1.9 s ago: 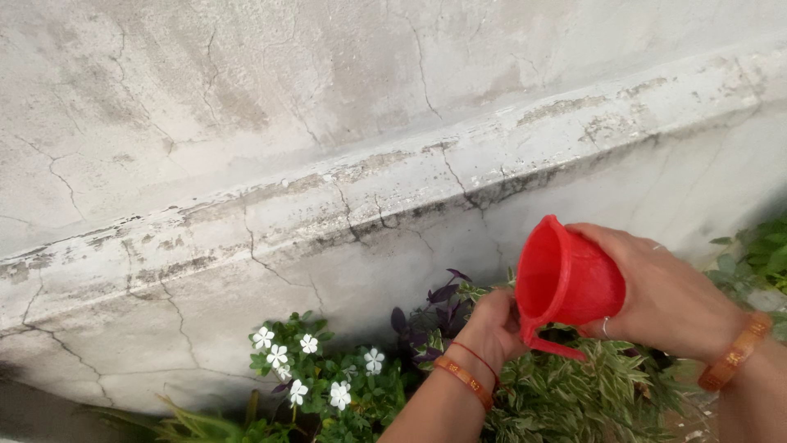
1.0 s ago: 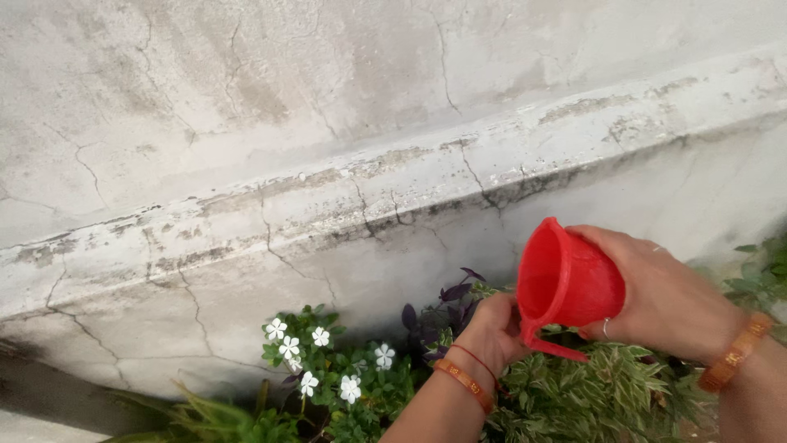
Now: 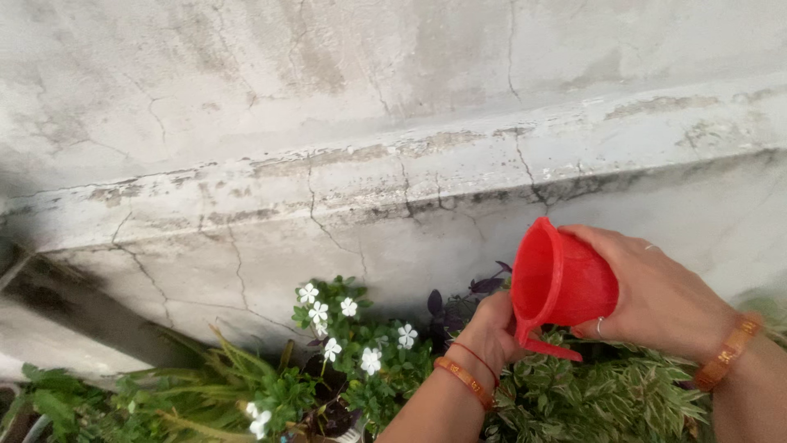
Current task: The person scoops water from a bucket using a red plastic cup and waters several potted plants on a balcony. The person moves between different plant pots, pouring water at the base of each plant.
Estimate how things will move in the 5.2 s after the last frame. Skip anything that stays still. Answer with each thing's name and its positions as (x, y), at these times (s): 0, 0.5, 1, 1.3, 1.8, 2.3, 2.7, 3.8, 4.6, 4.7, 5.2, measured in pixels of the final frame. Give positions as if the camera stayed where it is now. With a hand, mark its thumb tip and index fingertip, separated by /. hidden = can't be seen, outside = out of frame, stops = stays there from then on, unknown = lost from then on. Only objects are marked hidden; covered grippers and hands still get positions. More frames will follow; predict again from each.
red plastic cup with handle: (563, 278) (547, 279) (543, 276) (543, 275) (538, 262) (488, 243) (482, 239) (373, 282) (307, 282) (293, 283) (220, 297)
left hand: (524, 285)/(548, 287) (511, 284)/(539, 280) (501, 286)/(526, 282) (494, 285)/(502, 284) (476, 278)/(475, 287) (442, 275)/(442, 285) (444, 271)/(441, 277) (354, 284)/(371, 270) (323, 280)/(333, 268) (316, 278)/(329, 266) (261, 293)/(273, 283)
right hand: (574, 338)/(572, 232) (561, 333)/(551, 230) (559, 329)/(549, 225) (560, 330)/(548, 224) (552, 319)/(543, 217) (505, 293)/(484, 201) (497, 285)/(477, 202) (400, 317)/(357, 241) (326, 318)/(290, 237) (310, 318)/(276, 237) (246, 323)/(196, 259)

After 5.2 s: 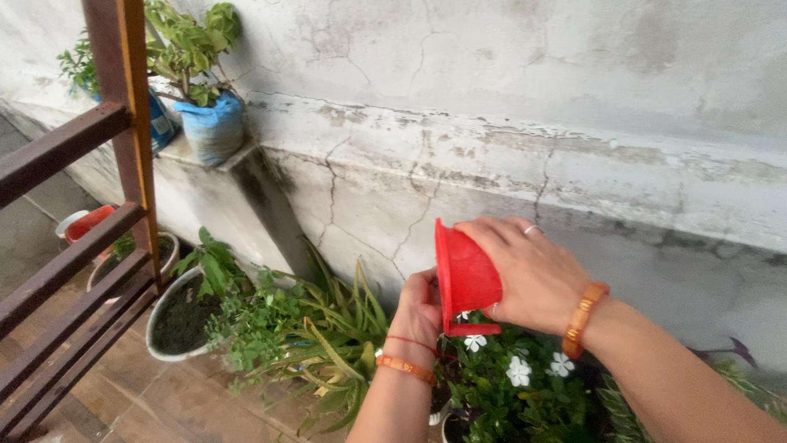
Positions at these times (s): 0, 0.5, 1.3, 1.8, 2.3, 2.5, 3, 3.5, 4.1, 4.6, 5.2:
red plastic cup with handle: (467, 273) (425, 271) (411, 265) (405, 262) (411, 255) (421, 258) (479, 346) outside outside outside outside
left hand: (441, 266)/(455, 260) (414, 271)/(430, 260) (410, 269)/(425, 255) (404, 266)/(418, 251) (403, 262)/(421, 254) (403, 266)/(418, 256) (437, 347)/(435, 321) outside outside unknown
right hand: (485, 313)/(457, 222) (447, 302)/(409, 223) (443, 292)/(399, 219) (438, 289)/(388, 219) (438, 286)/(399, 212) (436, 296)/(418, 209) (485, 409)/(486, 283) outside outside outside outside

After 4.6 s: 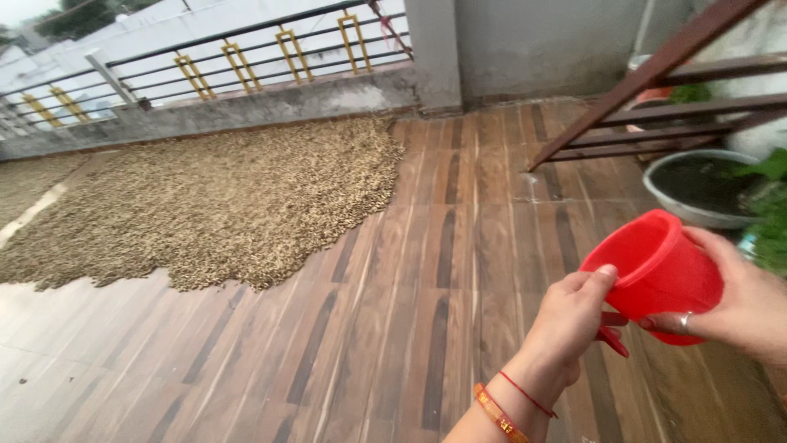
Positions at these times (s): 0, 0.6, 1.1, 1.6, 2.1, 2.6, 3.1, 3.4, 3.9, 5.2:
red plastic cup with handle: (653, 272) (570, 192) (503, 152) (538, 133) (511, 102) (510, 71) (540, 66) (555, 56) (578, 39) (641, 53)
left hand: (606, 266)/(619, 283) (534, 183)/(549, 201) (471, 138)/(483, 154) (504, 109)/(512, 127) (493, 86)/(498, 100) (494, 56)/(496, 70) (527, 46)/(528, 60) (544, 39)/(544, 51) (571, 26)/(571, 38) (631, 48)/(635, 50)
right hand: (644, 322)/(685, 233) (560, 225)/(600, 170) (500, 181)/(537, 142) (542, 170)/(579, 131) (506, 122)/(541, 103) (502, 90)/(541, 75) (532, 85)/(572, 73) (546, 72)/(580, 65) (564, 51)/(599, 43) (626, 59)/(650, 65)

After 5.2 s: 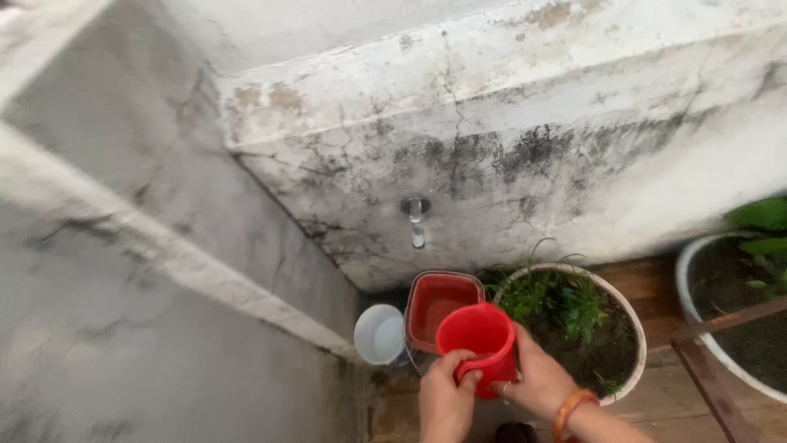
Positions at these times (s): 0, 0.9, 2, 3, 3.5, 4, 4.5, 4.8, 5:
red plastic cup with handle: (477, 345) (418, 303) (435, 293) (611, 291) (686, 290) (725, 288) outside outside outside
left hand: (476, 374)/(469, 358) (415, 309)/(419, 308) (432, 314)/(430, 308) (581, 326)/(584, 293) (589, 200)/(592, 214) (613, 210)/(610, 213) (643, 173)/(649, 182) (643, 158)/(660, 158) (625, 167)/(650, 159)
right hand: (494, 386)/(508, 325) (427, 342)/(440, 308) (448, 352)/(459, 320) (566, 329)/(681, 274) (641, 347)/(780, 265) (668, 340)/outside (728, 331)/outside (733, 341)/outside (743, 337)/outside

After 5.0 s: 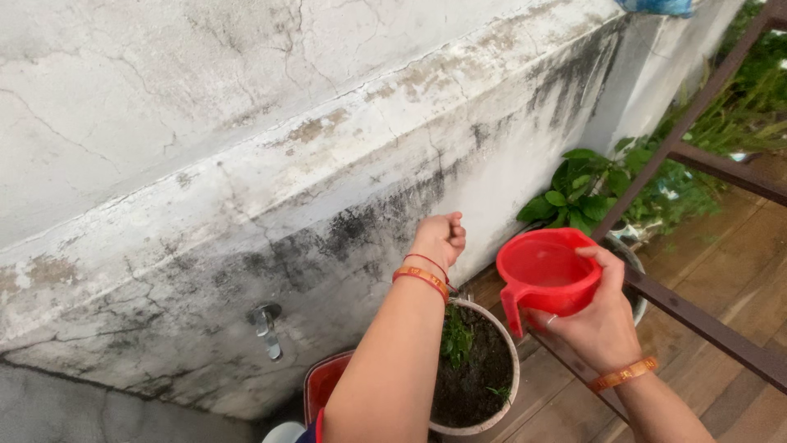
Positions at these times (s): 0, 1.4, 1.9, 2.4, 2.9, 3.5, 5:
red plastic cup with handle: (550, 273) (520, 257) (522, 255) (510, 262) (495, 267) (473, 275) (561, 268)
left hand: (447, 226)/(458, 217) (474, 249)/(478, 248) (437, 232)/(435, 237) (420, 236)/(426, 240) (424, 253)/(432, 251) (440, 259)/(443, 263) (489, 274)/(483, 277)
right hand: (528, 313)/(587, 248) (512, 296)/(552, 227) (508, 291)/(551, 222) (503, 300)/(538, 227) (489, 307)/(515, 234) (475, 312)/(493, 240) (545, 306)/(600, 234)

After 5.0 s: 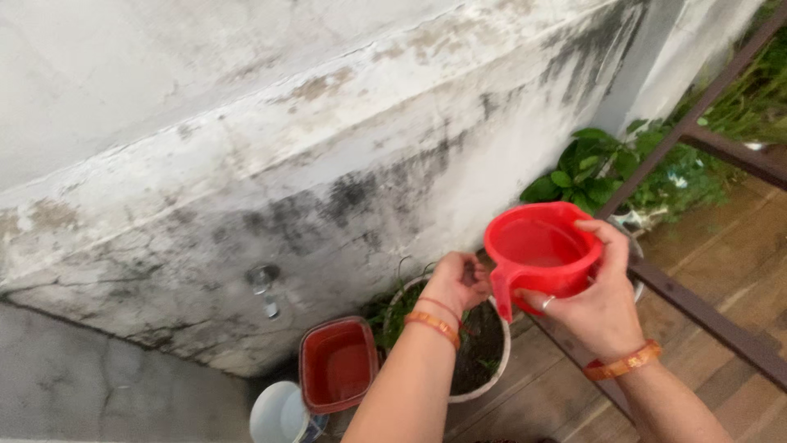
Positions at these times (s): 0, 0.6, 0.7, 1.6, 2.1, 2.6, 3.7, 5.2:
red plastic cup with handle: (542, 255) (587, 209) (587, 199) (550, 155) (524, 158) (500, 173) (500, 174) (470, 187)
left hand: (478, 259)/(472, 262) (478, 237)/(480, 244) (480, 230)/(482, 236) (470, 208)/(476, 206) (464, 191)/(475, 192) (450, 211)/(459, 206) (417, 203)/(419, 194) (384, 234)/(388, 238)
right hand: (524, 293)/(584, 222) (584, 249)/(609, 178) (583, 238)/(607, 169) (556, 184)/(560, 131) (534, 182)/(532, 134) (515, 198)/(502, 150) (509, 199)/(504, 151) (482, 214)/(476, 161)

